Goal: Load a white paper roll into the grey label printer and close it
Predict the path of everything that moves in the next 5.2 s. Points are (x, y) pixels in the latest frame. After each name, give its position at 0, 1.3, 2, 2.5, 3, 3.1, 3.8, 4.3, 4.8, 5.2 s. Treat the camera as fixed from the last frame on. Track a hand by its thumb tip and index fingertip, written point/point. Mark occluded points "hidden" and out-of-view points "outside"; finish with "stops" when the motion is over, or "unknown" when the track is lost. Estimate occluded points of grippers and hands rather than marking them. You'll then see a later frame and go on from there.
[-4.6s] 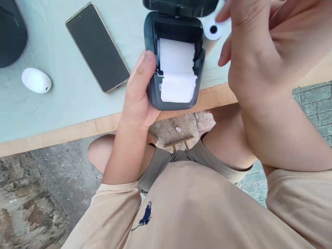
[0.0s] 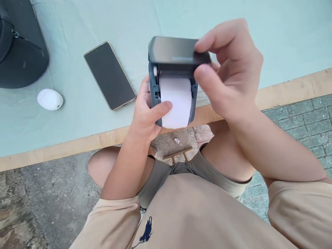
grey label printer: (174, 82) (172, 90) (173, 86) (175, 85) (169, 85) (167, 83) (165, 81) (166, 78) (171, 81) (170, 85)
white paper roll with wide black core: (235, 47) (235, 47) (235, 47) (235, 47) hidden hidden hidden (236, 46) (211, 51) (176, 73)
white paper roll with narrow core: (175, 95) (175, 116) (173, 106) (179, 95) (252, 43) (234, 36) (203, 77) stops
left hand: (174, 101)/(162, 75) (140, 76)/(168, 78) (143, 75)/(171, 79) (164, 86)/(171, 80) (144, 74)/(168, 75) (141, 71)/(169, 72) (135, 72)/(166, 72) (133, 68)/(169, 70) (155, 77)/(167, 71) (167, 88)/(162, 73)
right hand: (192, 72)/(189, 55) (190, 88)/(182, 58) (190, 96)/(196, 50) (184, 89)/(178, 79) (243, 35)/(226, 35) (231, 45)/(226, 40) (207, 86)/(214, 51) (227, 58)/(241, 10) (196, 82)/(196, 32) (184, 78)/(177, 72)

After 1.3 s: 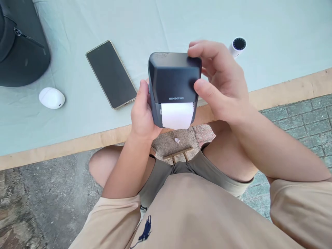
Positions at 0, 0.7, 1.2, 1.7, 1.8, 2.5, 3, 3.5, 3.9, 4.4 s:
grey label printer: (174, 89) (176, 84) (178, 83) (172, 83) (170, 81) (168, 80) (169, 77) (174, 79) (173, 83) (170, 70)
white paper roll with wide black core: (237, 47) (237, 47) (237, 47) hidden hidden hidden (237, 47) (212, 52) (180, 73) (168, 86)
white paper roll with narrow core: (177, 115) (176, 105) (181, 94) (255, 41) (237, 36) (206, 76) stops
left hand: (144, 74)/(171, 77) (146, 73)/(174, 77) (167, 84)/(174, 79) (148, 73)/(171, 74) (144, 70)/(171, 71) (138, 70)/(169, 70) (136, 66)/(172, 68) (158, 76)/(170, 70) (170, 87)/(164, 72) (165, 86)/(162, 74)
right hand: (193, 86)/(185, 57) (193, 94)/(199, 49) (187, 88)/(181, 78) (247, 34)/(229, 34) (234, 44)/(229, 39) (209, 85)/(216, 50) (228, 57)/(243, 9) (199, 80)/(200, 30) (187, 77)/(180, 71) (173, 103)/(177, 102)

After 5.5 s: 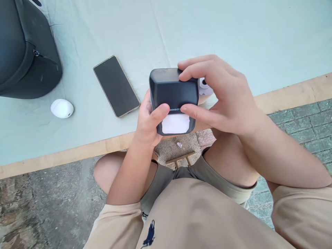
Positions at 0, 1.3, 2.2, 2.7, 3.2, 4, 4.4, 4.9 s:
grey label printer: (174, 99) (174, 96) (180, 92) (179, 94) (170, 92) stops
white paper roll with wide black core: (175, 123) (178, 120) (181, 98) (181, 99) (287, 28) (249, 45) (231, 60) (231, 60)
left hand: (168, 99)/(168, 85) (149, 87)/(169, 83) (167, 94)/(173, 88) (168, 94)/(174, 89) (147, 90)/(167, 88) (148, 85)/(170, 86) stops
right hand: (184, 106)/(180, 87) (186, 109)/(171, 89) (188, 91)/(179, 81) (188, 99)/(178, 86) (305, 2)/(251, 15) (232, 63)/(242, 45) (226, 71)/(237, 38) (194, 93)/(195, 66)

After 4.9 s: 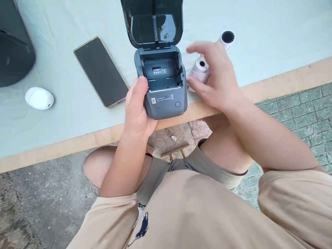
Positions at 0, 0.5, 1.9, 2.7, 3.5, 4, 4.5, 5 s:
grey label printer: (161, 76) (163, 77) (166, 71) (169, 87) (166, 84) (170, 76) (168, 80) (161, 79)
white paper roll with narrow core: (200, 70) (206, 51) (169, 89) (171, 114) (167, 111) (172, 85) (186, 73) (209, 68)
left hand: (133, 68)/(161, 71) (147, 71)/(160, 71) (166, 90)/(161, 76) (160, 81)/(163, 77) (139, 71)/(159, 73) (154, 77)/(165, 74) (154, 77)/(162, 71) (131, 71)/(158, 74)
right hand: (186, 82)/(188, 51) (207, 69)/(205, 9) (188, 51)/outside (176, 101)/(170, 55) (178, 105)/(169, 45) (187, 66)/(189, 63) (189, 80)/(186, 52) (192, 85)/(199, 68)

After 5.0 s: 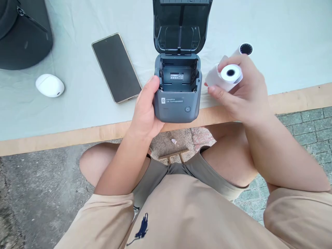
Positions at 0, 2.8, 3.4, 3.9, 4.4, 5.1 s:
white paper roll with wide black core: (243, 52) (243, 52) (236, 58) hidden (190, 48) (177, 79)
white paper roll with narrow core: (226, 76) (212, 83) stops
left hand: (150, 70)/(176, 76) (151, 70)/(183, 75) (152, 69)/(178, 71) (162, 72)/(172, 70) (164, 72)/(170, 69) (178, 87)/(170, 70)
right hand: (207, 91)/(216, 75) (218, 151)/(211, 145) (222, 69)/(225, 44) (302, 8)/outside (196, 80)/(192, 34) (193, 83)/(188, 79)

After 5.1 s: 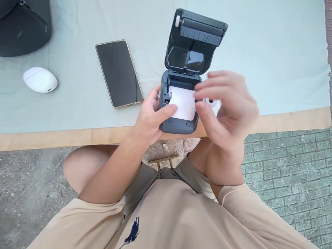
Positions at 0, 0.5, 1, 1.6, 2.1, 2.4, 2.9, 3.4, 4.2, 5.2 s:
grey label printer: (181, 93) (180, 94) (179, 103) (179, 101) (180, 99) (182, 96) (182, 97) (180, 92) (180, 93) (178, 97)
white paper roll with wide black core: (183, 101) (182, 103) (178, 124) (178, 119) (177, 119) (185, 101) (186, 103) (246, 73) (231, 83) (231, 83)
white paper roll with narrow core: (211, 102) (211, 102) (211, 102) (211, 102) (211, 102) (211, 102) (211, 102) (211, 102) (206, 100) (188, 92)
left hand: (181, 105)/(173, 86) (184, 115)/(172, 85) (174, 105)/(172, 90) (150, 82)/(177, 84) (154, 79)/(176, 85) (173, 93)/(179, 89) (175, 97)/(180, 88) (168, 86)/(179, 88) (168, 86)/(181, 87) (170, 93)/(177, 88)
right hand: (196, 105)/(192, 100) (207, 51)/(196, 34) (176, 99)/(168, 77) (190, 107)/(184, 81) (187, 107)/(187, 72) (231, 52)/(231, 68) (190, 107)/(183, 90) (240, 74)/(245, 64) (199, 113)/(197, 94) (192, 100)/(189, 89)

